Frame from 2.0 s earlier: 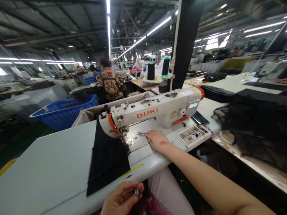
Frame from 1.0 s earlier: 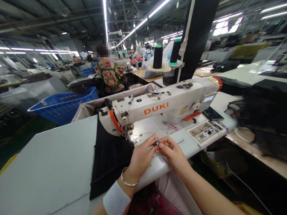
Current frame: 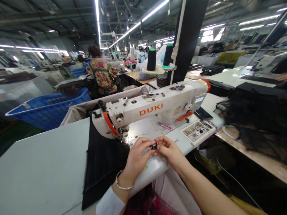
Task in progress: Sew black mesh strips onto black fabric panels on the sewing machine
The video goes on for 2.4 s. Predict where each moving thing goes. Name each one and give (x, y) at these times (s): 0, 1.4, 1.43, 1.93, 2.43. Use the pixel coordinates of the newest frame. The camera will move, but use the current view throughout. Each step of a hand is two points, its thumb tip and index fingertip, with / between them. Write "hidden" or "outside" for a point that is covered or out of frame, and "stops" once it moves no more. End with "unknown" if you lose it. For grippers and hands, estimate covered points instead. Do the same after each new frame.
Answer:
left hand: (153, 150)/(156, 143) (151, 145)/(151, 136) (152, 146)/(151, 135) (152, 145)/(150, 141) (151, 144)/(152, 142)
right hand: (156, 146)/(156, 141) (155, 145)/(155, 144) (155, 144)/(155, 144) (158, 141)/(158, 144) (159, 138)/(159, 140)

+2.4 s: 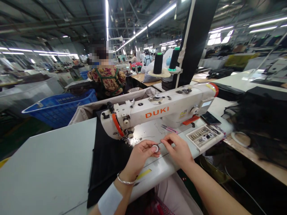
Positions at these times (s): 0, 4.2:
black fabric panel: (109, 160) (98, 160)
left hand: (157, 147)/(156, 144) (104, 181)/(110, 166)
right hand: (164, 141)/(165, 143) (119, 204)/(111, 184)

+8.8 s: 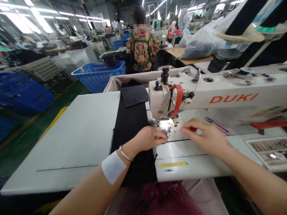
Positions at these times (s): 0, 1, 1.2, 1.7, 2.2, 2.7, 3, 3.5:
black fabric panel: (134, 131) (134, 131) (134, 131) (134, 131) (134, 131) (135, 125) (141, 121) (142, 124)
left hand: (165, 141)/(168, 143) (157, 131)/(156, 134) (154, 125)/(152, 125) (153, 120)/(152, 119) (143, 112)/(143, 108) (148, 143)/(154, 136) (154, 136)/(159, 129) (156, 142)/(162, 135)
right hand: (174, 129)/(176, 130) (165, 133)/(159, 129) (165, 133)/(158, 128) (164, 132)/(158, 128) (165, 136)/(157, 132) (162, 158)/(152, 153) (169, 149)/(160, 147) (162, 129)/(162, 125)

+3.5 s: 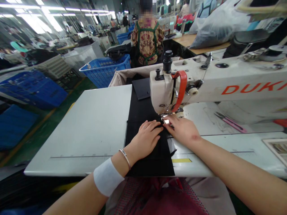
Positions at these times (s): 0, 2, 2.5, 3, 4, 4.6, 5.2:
black fabric panel: (145, 118) (161, 123) hidden hidden (145, 115) (144, 116) (145, 117)
right hand: (165, 123)/(165, 120) (160, 122)/(163, 120) (171, 114)/(174, 115) (168, 123)/(172, 122) (172, 123)/(173, 125) (172, 123)/(173, 125) (177, 118)/(174, 116)

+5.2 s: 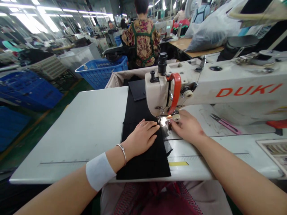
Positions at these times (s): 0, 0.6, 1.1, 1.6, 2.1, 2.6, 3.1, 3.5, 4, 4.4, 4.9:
black fabric panel: (141, 119) (140, 117) (142, 115) (143, 123) (142, 123) (141, 119) (140, 112) (139, 110) (139, 108) (138, 105) (138, 102)
left hand: (156, 135)/(161, 128) (156, 132)/(160, 125) (157, 135)/(161, 128) (153, 158)/(160, 148) (139, 157)/(144, 144) (157, 151)/(162, 140) (156, 138)/(161, 130) (154, 137)/(161, 133) (154, 130)/(160, 128) (154, 124)/(159, 123) (154, 123)/(159, 123)
right hand: (174, 120)/(171, 118) (169, 126)/(163, 122) (170, 128)/(165, 123) (174, 154)/(166, 149) (174, 154)/(164, 147) (171, 151)/(160, 145) (169, 140)/(161, 135) (169, 136)/(162, 132) (169, 132)/(163, 127) (168, 131)/(162, 123) (168, 130)/(162, 122)

